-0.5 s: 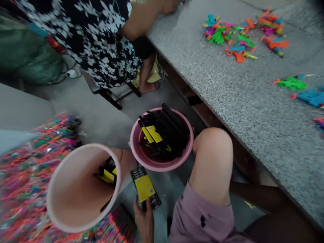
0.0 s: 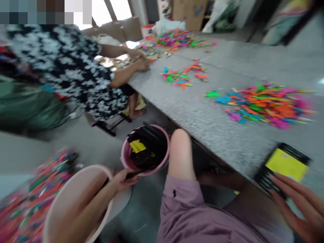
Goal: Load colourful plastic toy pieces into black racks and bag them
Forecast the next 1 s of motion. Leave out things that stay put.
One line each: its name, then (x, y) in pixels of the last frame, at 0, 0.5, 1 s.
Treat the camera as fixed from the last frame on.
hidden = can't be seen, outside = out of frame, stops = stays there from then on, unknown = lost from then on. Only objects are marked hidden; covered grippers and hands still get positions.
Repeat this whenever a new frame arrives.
black plastic rack with yellow label: hidden (262, 170) (259, 152)

